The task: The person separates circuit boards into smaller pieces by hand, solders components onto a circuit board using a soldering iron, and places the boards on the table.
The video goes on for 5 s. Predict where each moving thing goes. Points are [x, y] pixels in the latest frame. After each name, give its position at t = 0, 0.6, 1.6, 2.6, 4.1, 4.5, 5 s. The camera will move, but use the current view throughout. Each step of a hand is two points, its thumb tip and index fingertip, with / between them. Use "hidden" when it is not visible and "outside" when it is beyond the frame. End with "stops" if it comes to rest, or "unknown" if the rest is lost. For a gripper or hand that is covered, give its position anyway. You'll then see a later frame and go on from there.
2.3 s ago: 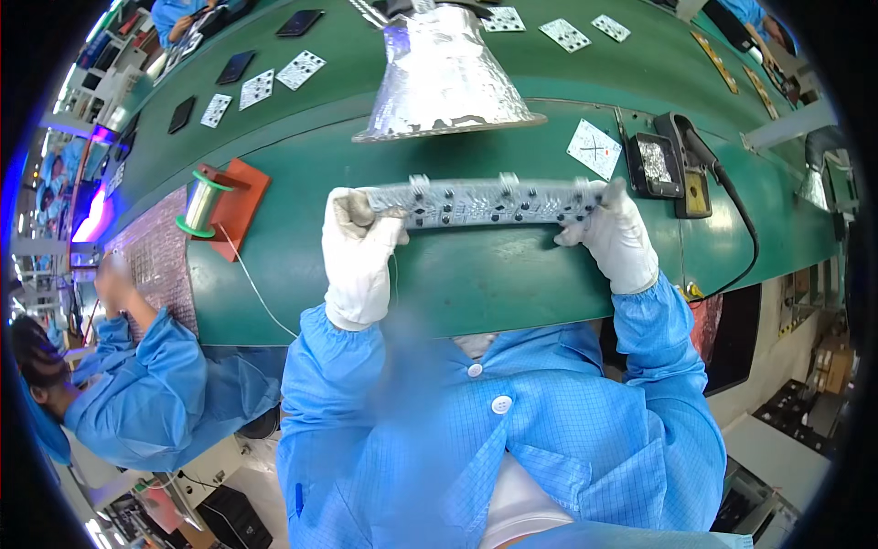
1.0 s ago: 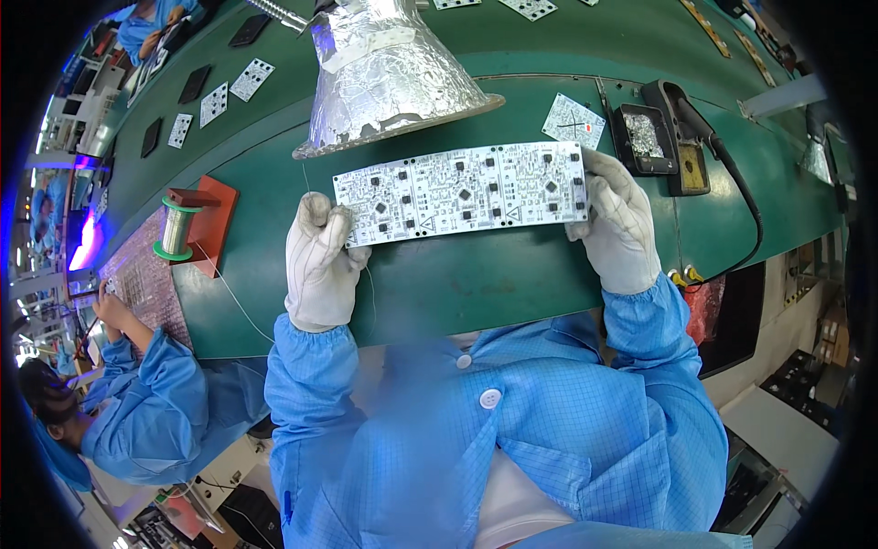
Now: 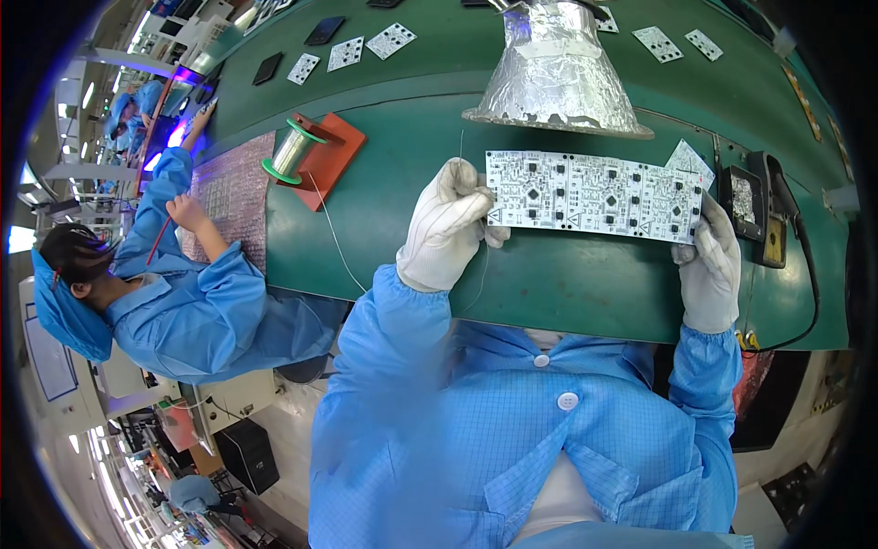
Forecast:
white circuit board panel: [594, 195] [593, 195] [596, 212] [579, 218] [603, 194] [527, 237] [528, 246]
thin solder wire: [484, 272] [483, 274] [488, 265] [484, 268] [492, 290] [356, 277] [358, 287]
left hand: [486, 194]/[468, 185] [485, 195]/[461, 192] [472, 210]/[447, 199] [479, 235]/[455, 206] [505, 206]/[512, 198] [532, 261]/[539, 232] [529, 283]/[547, 248]
right hand: [702, 221]/[693, 188] [702, 227]/[694, 193] [686, 230]/[687, 204] [676, 233]/[672, 204] [690, 222]/[667, 197] [616, 267]/[598, 256] [620, 273]/[601, 278]

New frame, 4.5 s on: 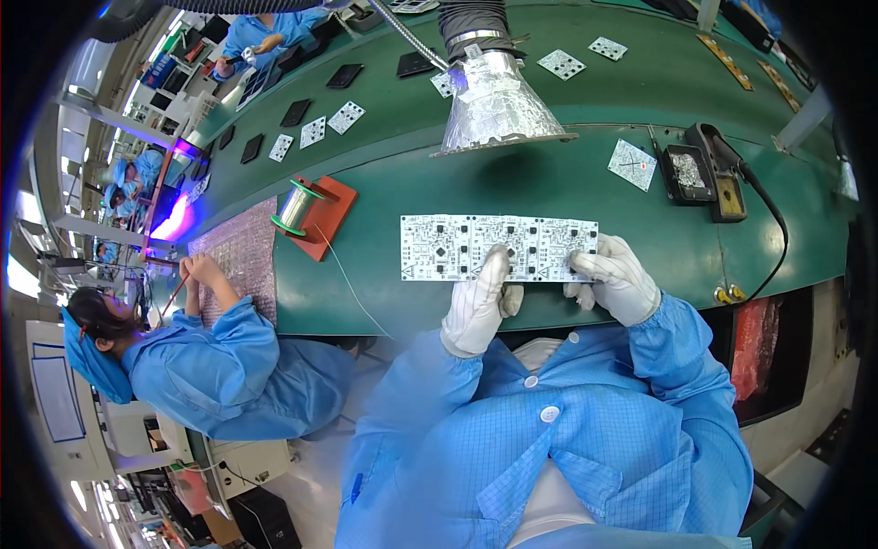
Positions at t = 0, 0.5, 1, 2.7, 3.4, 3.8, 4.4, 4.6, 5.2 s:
white circuit board panel: [498, 248] [500, 252] [442, 260] [482, 228] [471, 235] [540, 204] [471, 219] [471, 205] [532, 256]
small white circuit board: hidden hidden [589, 232] [616, 222] [623, 64] stops
small white circuit board: hidden hidden hidden hidden hidden hidden [588, 197] [587, 203] [618, 191]
thin solder wire: [359, 302] [362, 310] [396, 333] [391, 299] [364, 302] [358, 293] [394, 301] [385, 294] [366, 318]
left hand: [505, 265]/[509, 245] [509, 289]/[516, 252] [508, 268]/[505, 235] [539, 278]/[542, 245] [523, 262]/[526, 236] [475, 223]/[506, 218] [501, 246]/[481, 207] [492, 261]/[488, 202] [532, 262]/[535, 257]
right hand: [577, 253]/[564, 254] [580, 256]/[570, 269] [592, 234]/[576, 249] [619, 229]/[611, 201] [615, 183]/[606, 176] [619, 199]/[597, 201] [603, 213]/[591, 211] [603, 231]/[591, 210] [611, 202]/[606, 185]

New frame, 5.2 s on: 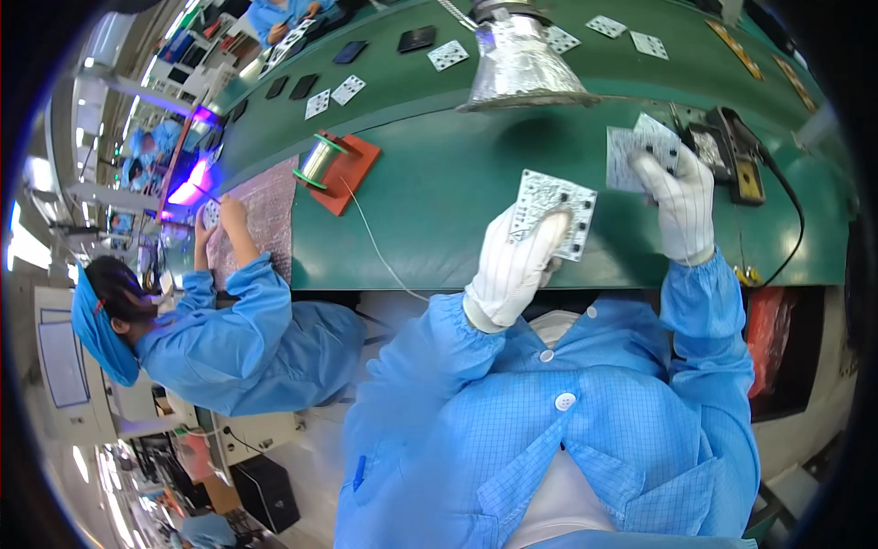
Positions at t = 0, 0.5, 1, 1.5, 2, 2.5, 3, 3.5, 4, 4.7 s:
white circuit board panel: [554, 214] [404, 72] [390, 64] stops
small white circuit board: [639, 161] [621, 213] [612, 219] [656, 184] [690, 54] [676, 58] [645, 50] [656, 53] stops
thin solder wire: [384, 261] [447, 189] [457, 197] [456, 202] [458, 203] [462, 197] [467, 190] [467, 196] hidden hidden
left hand: [555, 212]/[558, 211] [407, 75]/[397, 84] [423, 92]/[416, 101] [425, 95]/[417, 99] [429, 96]/[423, 97] [424, 96]/[423, 95] [431, 93]/[427, 93] [431, 93]/[426, 96] [417, 95]/[414, 97] [380, 133]/[382, 128]
right hand: [633, 163]/[629, 148] [615, 200]/[626, 186] [606, 201]/[613, 194] [647, 160]/[658, 158] [746, 73]/[763, 89] [744, 47]/[758, 53] [669, 58]/[684, 60] [684, 37]/[693, 43] [757, 40]/[765, 44] [744, 93]/[759, 90]

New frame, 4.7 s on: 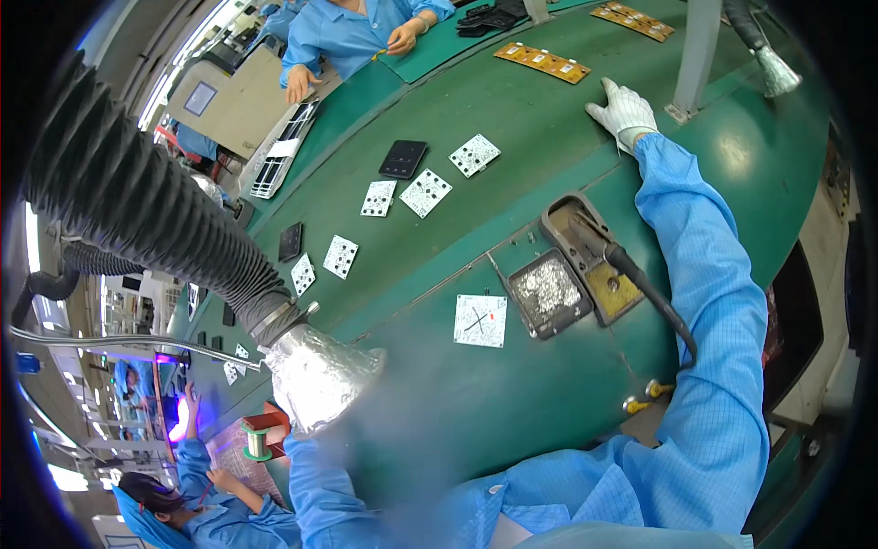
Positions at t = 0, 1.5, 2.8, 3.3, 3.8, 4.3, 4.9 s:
white circuit board panel: [543, 62] [606, 239] [395, 441] [396, 437] [385, 445] stops
thin solder wire: hidden [305, 463] [312, 505] [308, 498] [375, 499] stops
left hand: [294, 369]/[295, 359] [303, 382]/[299, 381] [345, 464]/[339, 467] [334, 461]/[343, 455] [329, 468]/[347, 453] stops
right hand: [592, 106]/[608, 81] [745, 89]/[685, 5] [477, 408]/[472, 378] [471, 419]/[478, 368] [477, 409]/[482, 356] [481, 405]/[483, 354] [479, 396]/[479, 359]

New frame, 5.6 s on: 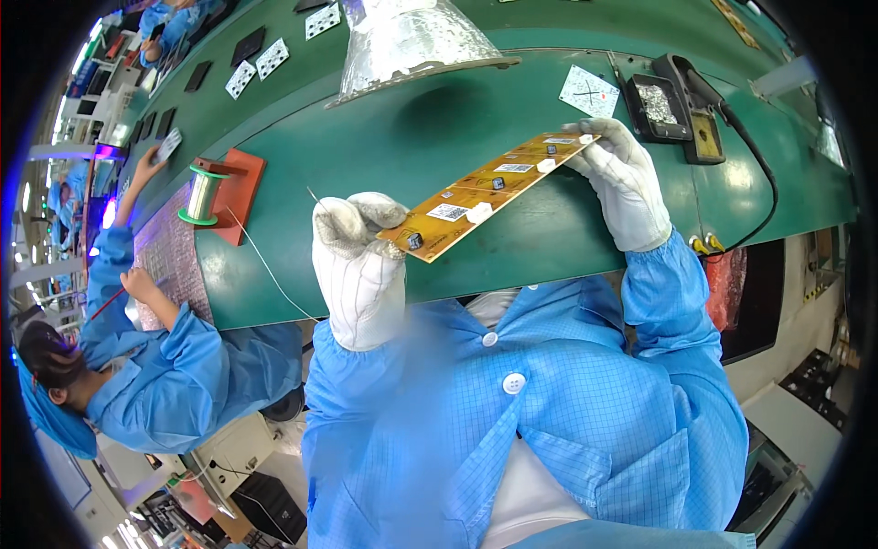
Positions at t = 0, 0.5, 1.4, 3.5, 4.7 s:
white circuit board panel: [487, 192] [468, 184] [405, 184] [376, 202] [378, 202]
small white circuit board: hidden hidden [569, 167] outside outside
thin solder wire: [281, 291] [273, 280] [302, 282] [268, 309] [272, 315]
left hand: [394, 255]/[354, 231] [340, 211]/[353, 217] [466, 217]/[473, 172] [422, 218]/[432, 208] [352, 208]/[374, 218]
right hand: [594, 144]/[584, 127] [578, 163]/[564, 158] [579, 175]/[560, 163] [586, 66]/[554, 96] [519, 204]/[503, 184]

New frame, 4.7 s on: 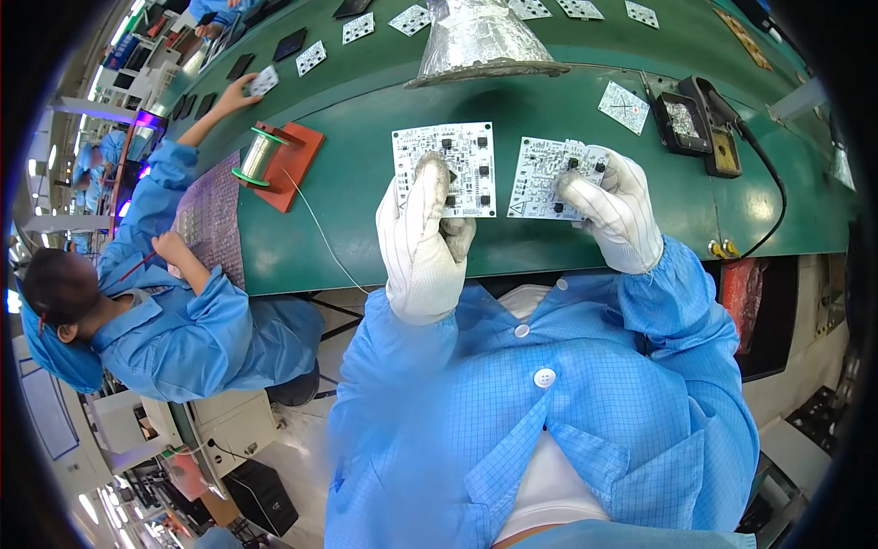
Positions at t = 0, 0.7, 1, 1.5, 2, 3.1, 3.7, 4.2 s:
white circuit board panel: [444, 169] [332, 89] [302, 60] stops
small white circuit board: [556, 178] [571, 170] [565, 181] [550, 178] [505, 174] [477, 178] [677, 18] [660, 19]
thin solder wire: [332, 254] [388, 191] [423, 178] [406, 244] [379, 307] hidden [291, 302] [356, 230]
left hand: [428, 164]/[442, 179] [314, 87]/[330, 98] [336, 83]/[357, 87] [406, 158]/[408, 152] [355, 225]/[357, 213] [359, 243]/[354, 242] [415, 243]/[411, 241] [537, 210]/[530, 209]
right hand: [565, 185]/[551, 168] [572, 169]/[572, 163] [568, 174]/[570, 167] [576, 170]/[575, 162] [523, 190]/[530, 169] [506, 191]/[514, 180] [747, 50]/[753, 68] [776, 125]/[777, 129]

